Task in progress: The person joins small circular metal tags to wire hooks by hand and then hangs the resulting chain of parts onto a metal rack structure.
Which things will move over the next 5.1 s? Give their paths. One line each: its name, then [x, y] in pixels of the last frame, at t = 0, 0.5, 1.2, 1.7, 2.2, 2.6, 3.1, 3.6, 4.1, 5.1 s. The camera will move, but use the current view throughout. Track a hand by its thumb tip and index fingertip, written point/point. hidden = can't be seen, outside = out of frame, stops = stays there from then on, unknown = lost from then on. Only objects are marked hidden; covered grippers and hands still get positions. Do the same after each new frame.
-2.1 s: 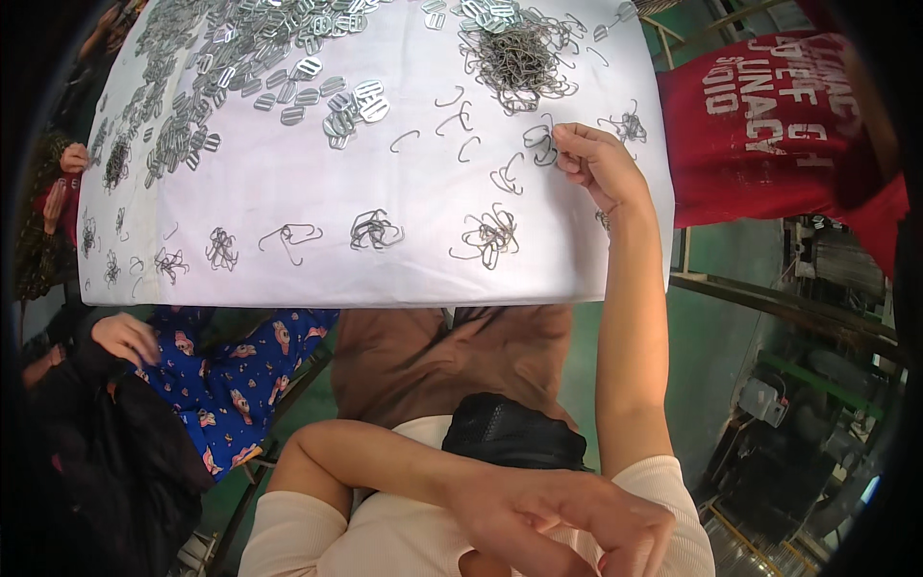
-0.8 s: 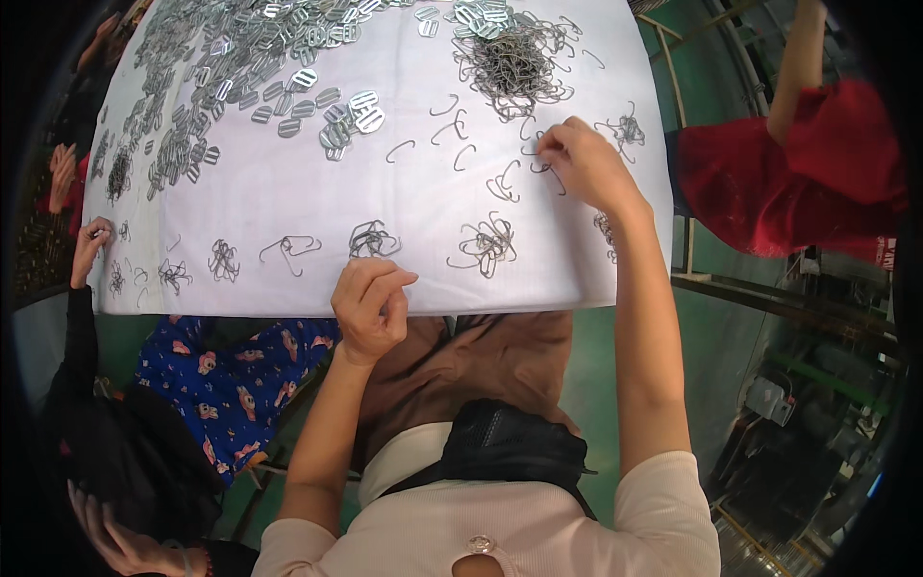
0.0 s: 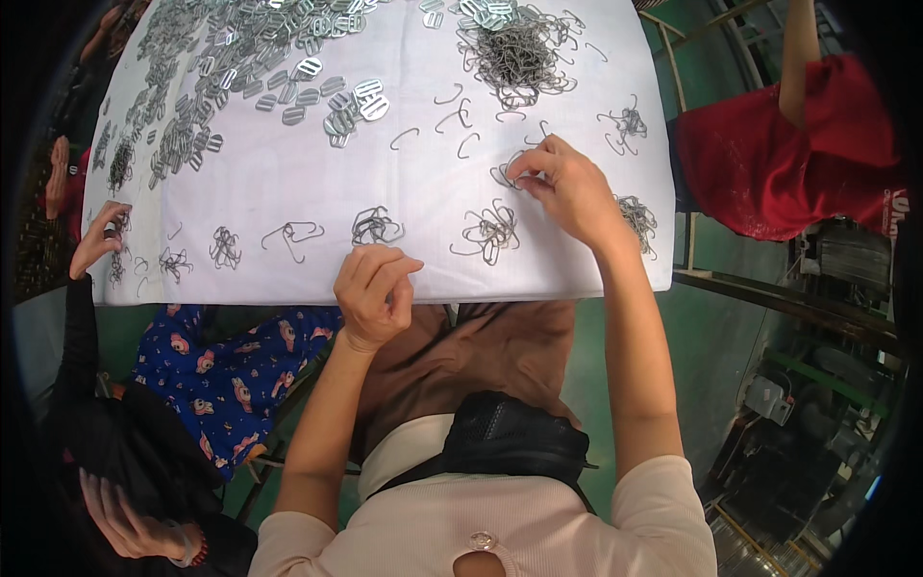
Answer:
chain of metal tags and wire hooks: hidden hidden hidden [511, 193] [541, 197] [459, 170] [485, 166] [478, 158] [450, 156] [300, 147]
left hand: [395, 270]/[412, 265] [397, 270]/[414, 265] [450, 227]/[451, 213] [488, 198]/[497, 196] [381, 109]/[372, 93] [448, 176]/[443, 161] [420, 170]/[412, 149] [370, 78]/[361, 68] [427, 88]/[439, 72] [301, 134]/[296, 112]
right hand: [529, 181]/[517, 176] [511, 179]/[499, 175] [516, 193]/[522, 188] [516, 197]/[513, 194] [541, 199]/[541, 203] [486, 166]/[487, 171] [500, 166]/[507, 168] [495, 159]/[503, 154] [470, 150]/[481, 140] [418, 130]/[416, 129]

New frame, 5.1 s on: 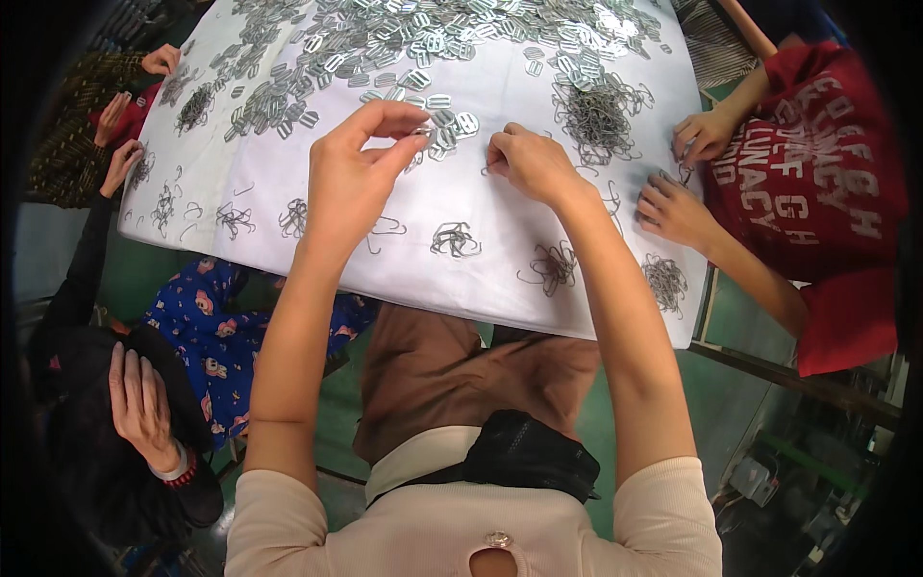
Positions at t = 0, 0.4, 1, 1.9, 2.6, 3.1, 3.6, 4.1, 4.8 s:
chain of metal tags and wire hooks: [418, 150] [456, 186] [552, 205] [519, 173] [503, 166] [486, 179] [541, 203] [586, 226] [578, 380]
left hand: [423, 139]/[423, 118] [450, 186]/[453, 162] [448, 127]/[448, 113] [520, 135]/[515, 103] [491, 145]/[486, 129] [469, 157]/[464, 137] [540, 191]/[538, 174] [438, 135]/[434, 116] [458, 160]/[460, 149]
right hand: [500, 164]/[498, 163] [499, 176]/[516, 162] [588, 199]/[613, 202] [539, 178]/[557, 180] [589, 190]/[598, 178] [611, 223]/[619, 222] [605, 190]/[595, 182] [669, 227]/[666, 206] [604, 402]/[609, 396]

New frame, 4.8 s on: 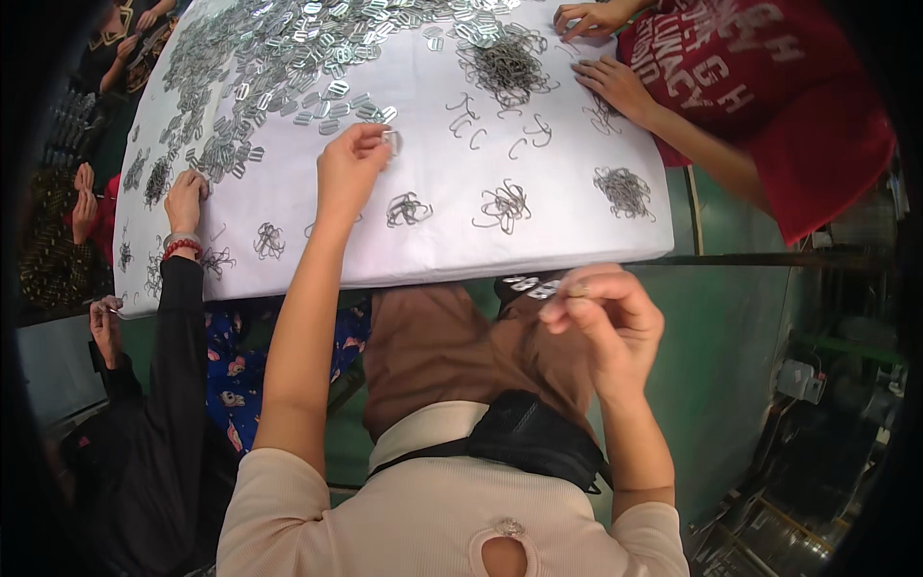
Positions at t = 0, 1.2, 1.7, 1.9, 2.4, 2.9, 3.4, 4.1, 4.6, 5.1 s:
chain of metal tags and wire hooks: [537, 287] [505, 300] [512, 306] [509, 306] [518, 308] [505, 309] [500, 301] [509, 291] [504, 293] [509, 316]
round slotted metal tag: hidden hidden hidden hidden hidden [371, 125] [474, 245] [508, 290] [502, 293] [509, 316]
left hand: [386, 144]/[386, 135] [503, 317]/[505, 306] [503, 314]/[505, 303] [501, 314]/[500, 301] [507, 319]/[503, 309] [379, 129]/[359, 120] [469, 251]/[466, 241] [501, 299]/[501, 290] [494, 300]/[494, 289] [501, 325]/[502, 312]
right hand: [572, 302]/[573, 294] [522, 142]/[518, 137] [519, 190]/[518, 185] [539, 262]/[537, 260] [536, 308]/[535, 303] [536, 316]/[538, 313] [520, 310]/[519, 306] [513, 309]/[511, 303] [515, 310]/[513, 291] [493, 166]/[495, 165]

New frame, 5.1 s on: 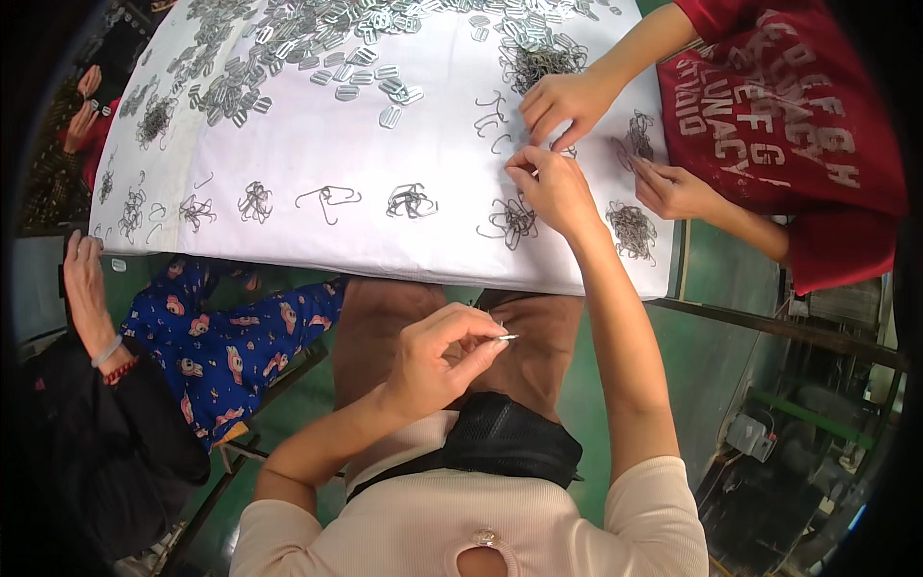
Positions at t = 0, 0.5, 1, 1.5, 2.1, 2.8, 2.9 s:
chain of metal tags and wire hooks: [505, 338] [506, 337] [515, 332] [518, 339] [521, 339] [522, 328] [520, 328]
round slotted metal tag: [505, 338] [506, 337] [515, 332] [518, 339] [521, 339] [522, 328] [520, 328]
bent wire hook: hidden [531, 170] [338, 196] stops
left hand: [495, 345]/[499, 333] [498, 343]/[501, 331] [511, 338]/[510, 330] [513, 343]/[512, 336] [515, 343]/[514, 334] [512, 333]/[515, 324] [511, 333]/[514, 325]
right hand: [514, 173]/[516, 172] [546, 172]/[544, 164] [356, 191]/[356, 189] [519, 102]/[518, 91] [507, 120]/[509, 116] [535, 157]/[531, 152] [537, 159]/[533, 153]

